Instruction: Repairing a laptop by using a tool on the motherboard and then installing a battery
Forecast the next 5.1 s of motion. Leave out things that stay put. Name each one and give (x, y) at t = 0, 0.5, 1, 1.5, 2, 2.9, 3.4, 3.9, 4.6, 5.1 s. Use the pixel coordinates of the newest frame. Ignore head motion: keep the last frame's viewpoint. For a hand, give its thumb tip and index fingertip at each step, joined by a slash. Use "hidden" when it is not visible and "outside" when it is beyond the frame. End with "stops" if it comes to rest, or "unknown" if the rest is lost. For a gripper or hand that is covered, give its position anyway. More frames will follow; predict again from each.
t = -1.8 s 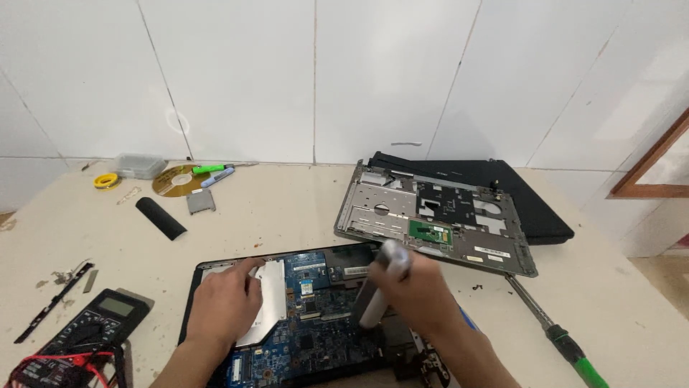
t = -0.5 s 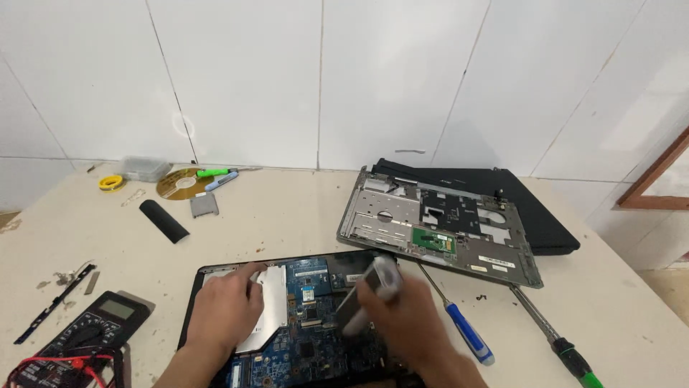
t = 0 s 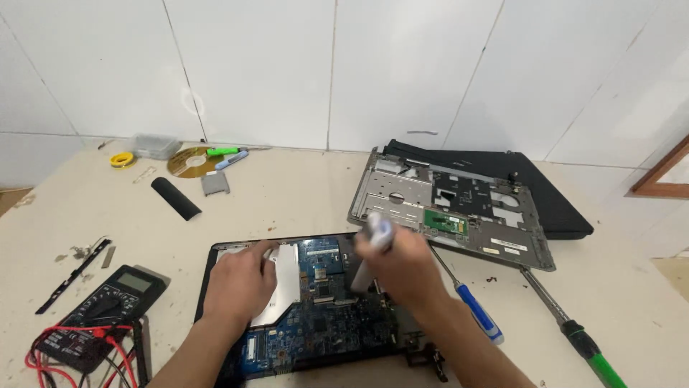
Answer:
white and grey cleaning brush: (370, 251) (369, 252) (366, 251) (355, 250) (353, 232) (323, 211) (326, 212) (322, 213) (328, 214) (320, 217)
left hand: (266, 262)/(274, 249) (265, 262)/(273, 249) (262, 263)/(272, 247) (263, 263)/(272, 250) (294, 269)/(289, 248) (275, 259)/(287, 242) stops
right hand: (361, 238)/(370, 250) (368, 240)/(363, 236) (360, 246)/(376, 254) (347, 246)/(360, 256) (339, 227)/(351, 237) (315, 205)/(317, 210) (313, 212)/(318, 209) (312, 217)/(317, 215) (316, 217)/(322, 216) (306, 219)/(313, 219)

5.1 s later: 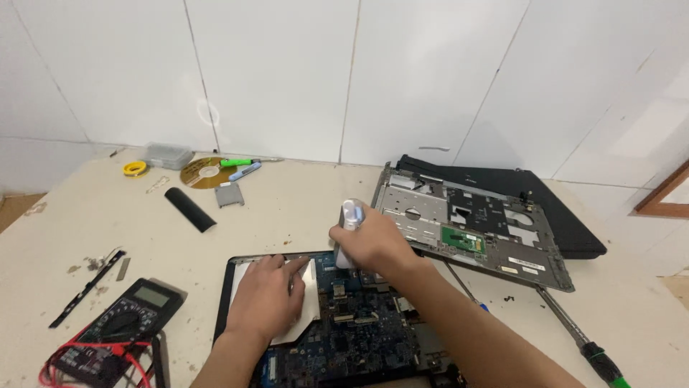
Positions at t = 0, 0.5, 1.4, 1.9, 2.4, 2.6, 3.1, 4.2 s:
white and grey cleaning brush: (348, 233) (334, 240) (357, 246) (380, 223) (393, 249) (389, 243) (396, 234) (398, 246)
left hand: (299, 277)/(306, 259) (298, 275)/(305, 257) (296, 275)/(306, 257) (307, 274)/(315, 252) (363, 275)/(364, 268) (356, 276)/(352, 276) (353, 263)/(354, 264) (350, 275)/(350, 272)
right hand: (334, 235)/(340, 235) (325, 242)/(330, 244) (352, 250)/(360, 234) (379, 214)/(379, 227) (400, 238)/(397, 240) (399, 233)/(400, 232) (402, 222)/(396, 230) (405, 232)/(409, 257)

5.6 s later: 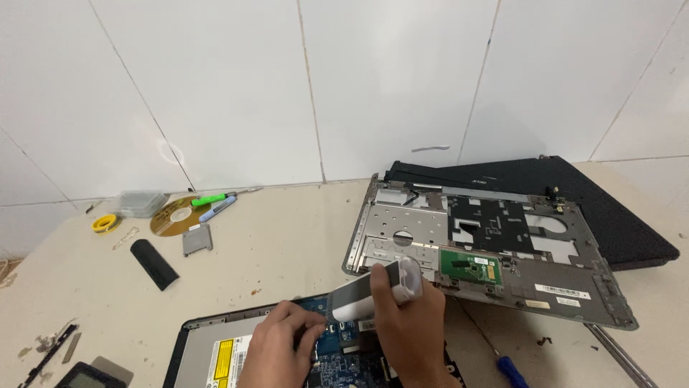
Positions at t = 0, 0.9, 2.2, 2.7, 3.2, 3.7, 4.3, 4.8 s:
white and grey cleaning brush: (372, 290) (371, 289) (356, 292) (358, 290) (363, 291) (363, 292) (363, 293) (369, 290)
left hand: (321, 325)/(326, 322) (321, 326)/(328, 318) (318, 330)/(323, 332) (298, 312)/(311, 313) (323, 328)/(326, 326) (323, 321)/(327, 329) (327, 325)/(328, 328) (315, 314)/(323, 326)
right hand: (376, 268)/(386, 302) (373, 268)/(387, 304) (348, 280)/(367, 305) (353, 277)/(371, 304) (361, 274)/(378, 305) (363, 275)/(374, 306) (363, 275)/(371, 301) (370, 274)/(376, 301)

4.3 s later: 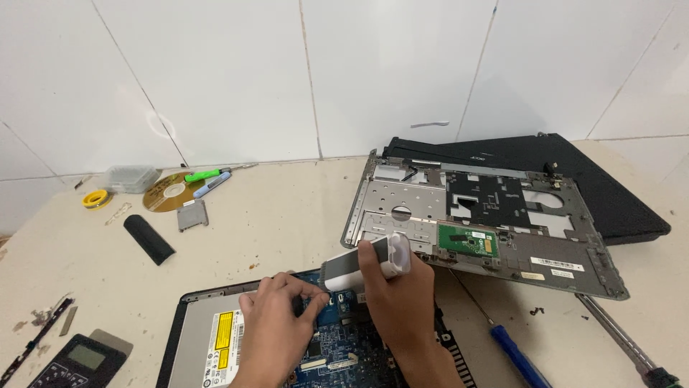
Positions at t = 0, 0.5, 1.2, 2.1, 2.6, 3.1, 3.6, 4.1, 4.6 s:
white and grey cleaning brush: (364, 263) (369, 261) (376, 257) (351, 275) (355, 268) (363, 265) (418, 260) (415, 259) (400, 263)
left hand: (327, 295)/(327, 298) (315, 285)/(323, 296) (313, 277)/(320, 285) (277, 275)/(287, 273) (261, 254)/(266, 251) (255, 277)/(259, 267) (265, 297)/(263, 275) (266, 299)/(267, 275) (263, 299)/(263, 283)
right hand: (364, 245)/(371, 271) (370, 245)/(376, 271) (380, 239)/(381, 263) (342, 262)/(353, 280) (350, 253)/(363, 279) (355, 258)/(362, 266) (403, 252)/(427, 266) (395, 261)/(415, 264) (379, 266)/(402, 269)

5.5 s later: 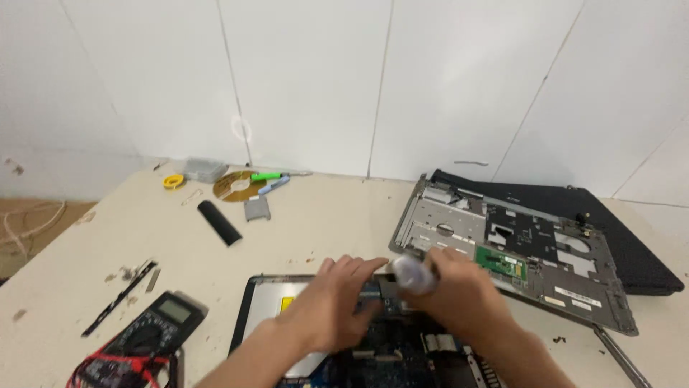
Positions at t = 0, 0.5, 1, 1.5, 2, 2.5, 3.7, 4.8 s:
white and grey cleaning brush: (410, 279) (405, 290) (378, 296) (403, 286) (405, 289) (400, 284) (463, 266) (474, 287)
left hand: (377, 308)/(389, 262) (401, 302)/(395, 278) (414, 277)/(415, 242) (395, 295)/(394, 271) (397, 299)/(389, 276) (396, 299)/(389, 276) (315, 296)/(305, 295) (308, 293)/(299, 294)
right hand: (406, 295)/(430, 275) outside/(635, 138) outside/(620, 79) (434, 223)/(424, 177) unknown

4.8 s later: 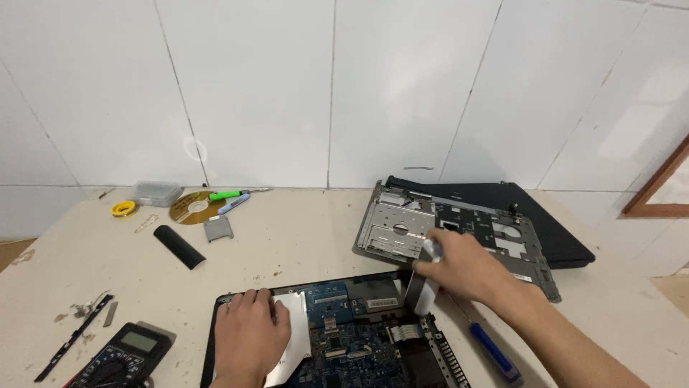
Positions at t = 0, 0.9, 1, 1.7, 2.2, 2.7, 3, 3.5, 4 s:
white and grey cleaning brush: (424, 277) (416, 278) (424, 284) (440, 306) (449, 322) (454, 319) (446, 330) (446, 328) (459, 322)
right hand: (414, 264)/(422, 260) (415, 274)/(421, 266) (419, 273)/(427, 267) (436, 298)/(453, 295) (441, 312)/(462, 308) (447, 313)/(459, 310) (433, 322)/(449, 318) (436, 324)/(449, 318) (449, 319)/(460, 306)

